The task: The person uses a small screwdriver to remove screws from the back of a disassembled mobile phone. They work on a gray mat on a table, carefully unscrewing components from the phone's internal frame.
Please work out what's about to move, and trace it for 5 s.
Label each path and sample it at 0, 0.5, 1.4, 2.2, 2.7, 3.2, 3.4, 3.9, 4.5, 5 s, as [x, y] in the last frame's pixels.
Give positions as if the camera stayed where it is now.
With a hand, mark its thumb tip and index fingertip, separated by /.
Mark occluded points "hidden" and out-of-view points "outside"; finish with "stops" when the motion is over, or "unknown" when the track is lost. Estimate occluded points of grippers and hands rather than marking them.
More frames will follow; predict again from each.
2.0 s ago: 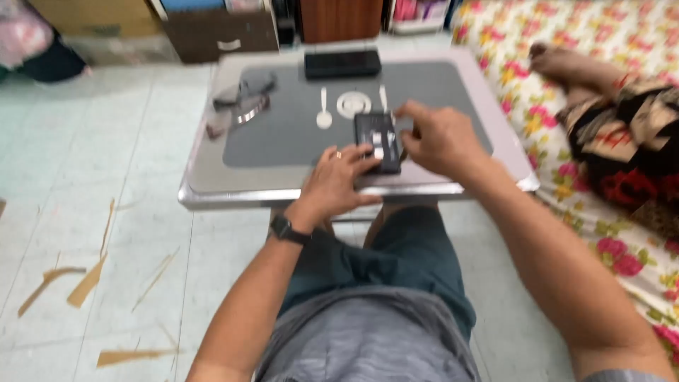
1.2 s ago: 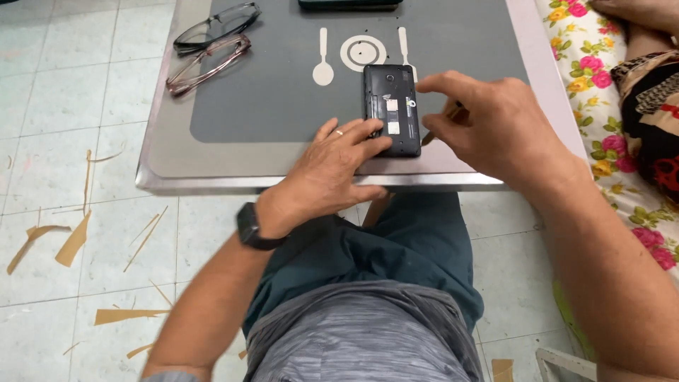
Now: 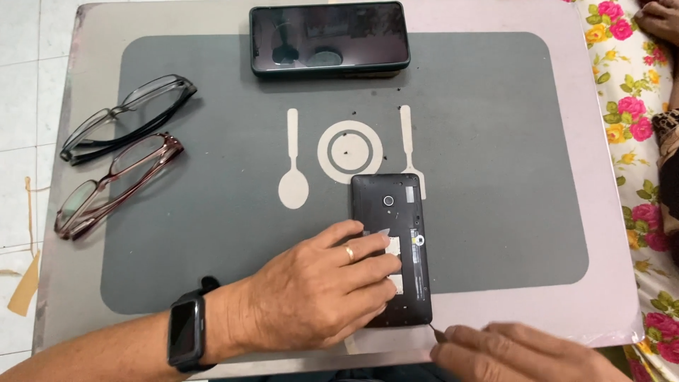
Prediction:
small brass precision screwdriver: [442, 338] [439, 347] [442, 352] [449, 329] [453, 352] hidden hidden hidden [472, 338] hidden
left hand: [388, 295]/[381, 288] [390, 293]/[387, 286] [398, 287]/[391, 281] [359, 326]/[366, 302] [355, 369]/[356, 353] [393, 373]/[392, 294] [388, 373]/[393, 294] [382, 371]/[391, 295] [398, 381]/[367, 282] [388, 370]/[371, 289]
right hand: [466, 378]/[432, 343] [479, 347]/[444, 334] [488, 360]/[475, 360] [481, 351]/[449, 316] [459, 354]/[436, 334] [471, 360]/[429, 331] [467, 365]/[437, 329] [452, 352]/[435, 324] [451, 349]/[445, 301] [470, 365]/[431, 340]

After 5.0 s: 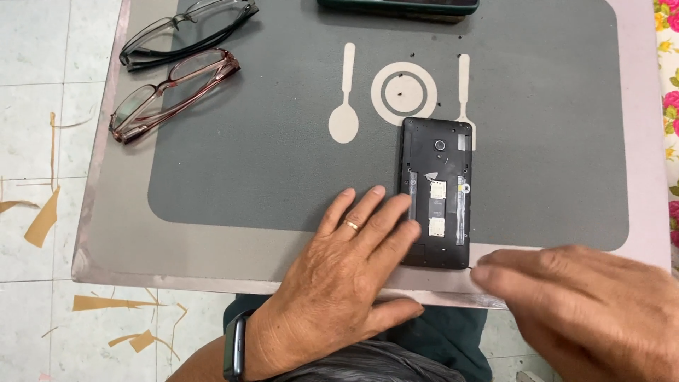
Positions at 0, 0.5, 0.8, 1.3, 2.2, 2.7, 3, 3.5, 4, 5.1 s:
small brass precision screwdriver: hidden hidden hidden [491, 271] [513, 79] [489, 61] [475, 60] [475, 62] [525, 162] [490, 170]
left hand: [420, 309]/[414, 228] [409, 313]/[427, 242] [413, 310]/[420, 248] [415, 311]/[418, 261] [410, 311]/[413, 265] [409, 313]/[415, 265] [407, 308]/[412, 267] stops
right hand: [515, 301]/[480, 271] [501, 302]/[479, 264] [516, 294]/[481, 250] [506, 296]/[489, 244] [504, 77]/[536, 26] [481, 58]/[506, 11] [468, 56]/[492, 16] [468, 58]/[493, 14] [499, 181]/[543, 108] [472, 178]/[493, 128]

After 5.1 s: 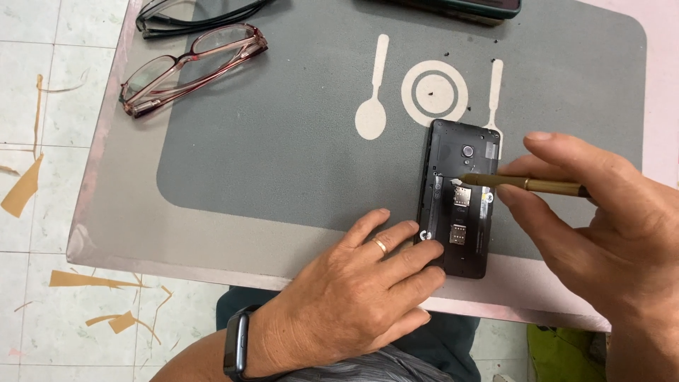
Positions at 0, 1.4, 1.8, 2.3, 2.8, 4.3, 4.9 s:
small brass precision screwdriver: [525, 184] [493, 165] [475, 171] [492, 163] [483, 154] [473, 197] [493, 161]
left hand: [429, 311]/[431, 276] [427, 309]/[432, 277] [424, 314]/[432, 278] [425, 317]/[427, 280] [423, 315]/[423, 281] [432, 281]/[444, 265] [421, 307]/[417, 279]
right hand: [502, 190]/[537, 142] [484, 174]/[465, 123] [484, 177]/[449, 143] [466, 191]/[469, 117] [488, 150]/[452, 110] [457, 199]/[443, 201] [453, 163]/[448, 129]

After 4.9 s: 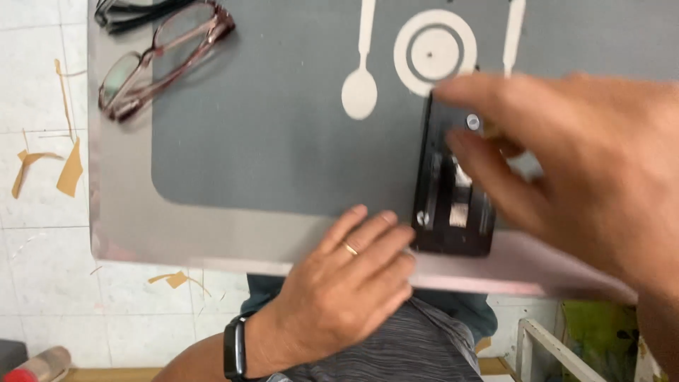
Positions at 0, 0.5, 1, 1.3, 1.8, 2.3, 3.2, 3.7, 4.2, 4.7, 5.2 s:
small brass precision screwdriver: [494, 134] [475, 108] [480, 132] [492, 133] [489, 138] [493, 143] [485, 159] [480, 156] [469, 151] [468, 160] [462, 160]
left hand: [418, 285]/[413, 260] [379, 283]/[374, 268] [414, 282]/[415, 253] [412, 280]/[414, 251] [411, 279]/[413, 254] [412, 281]/[412, 254] [410, 280]/[413, 252] [411, 281]/[413, 253] [408, 283]/[413, 256] [411, 292]/[427, 248] [405, 288]/[428, 242]
right hand: [447, 138]/[440, 98] [464, 96]/[524, 97] [492, 132]/[438, 70] [493, 127]/[474, 76] [493, 132]/[475, 73] [508, 134]/[484, 72] [485, 154]/[462, 102] [478, 149]/[455, 99] [458, 146]/[435, 96] [461, 146]/[427, 106] [448, 145]/[421, 106]

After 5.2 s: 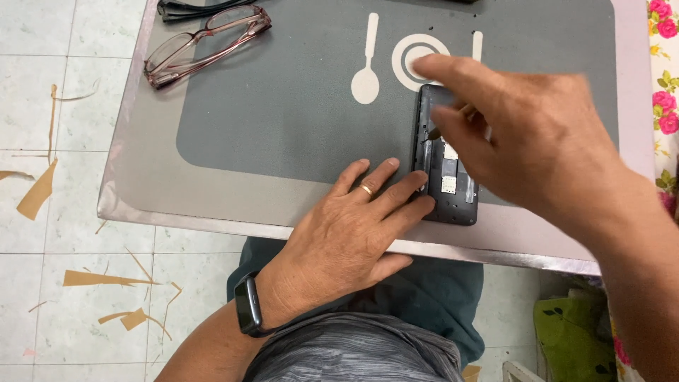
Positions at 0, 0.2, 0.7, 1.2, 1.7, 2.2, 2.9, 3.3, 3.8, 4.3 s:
right hand: [444, 109]/[424, 72] [464, 120]/[419, 65] [430, 84]/[439, 67] [473, 94]/[431, 66] [459, 95]/[428, 68] [445, 103]/[429, 74] [470, 92]/[433, 78] [473, 117]/[430, 68] [442, 99]/[429, 73] [456, 106]/[426, 81]

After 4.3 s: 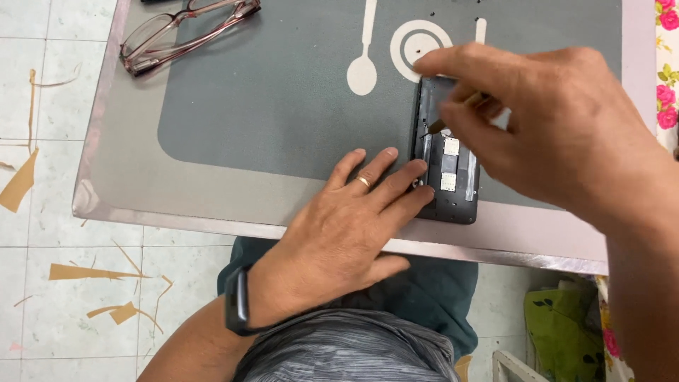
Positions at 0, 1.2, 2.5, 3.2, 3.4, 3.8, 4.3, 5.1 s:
small brass precision screwdriver: [460, 109] [464, 114] [456, 110] [459, 106] [463, 105] [443, 120] [445, 110] [437, 117]
right hand: [458, 99]/[427, 72] [481, 114]/[440, 60] [476, 113]/[426, 59] [437, 96]/[425, 59] [455, 96]/[426, 58] [469, 86]/[461, 106] [461, 78]/[424, 60] [447, 78]/[394, 63]

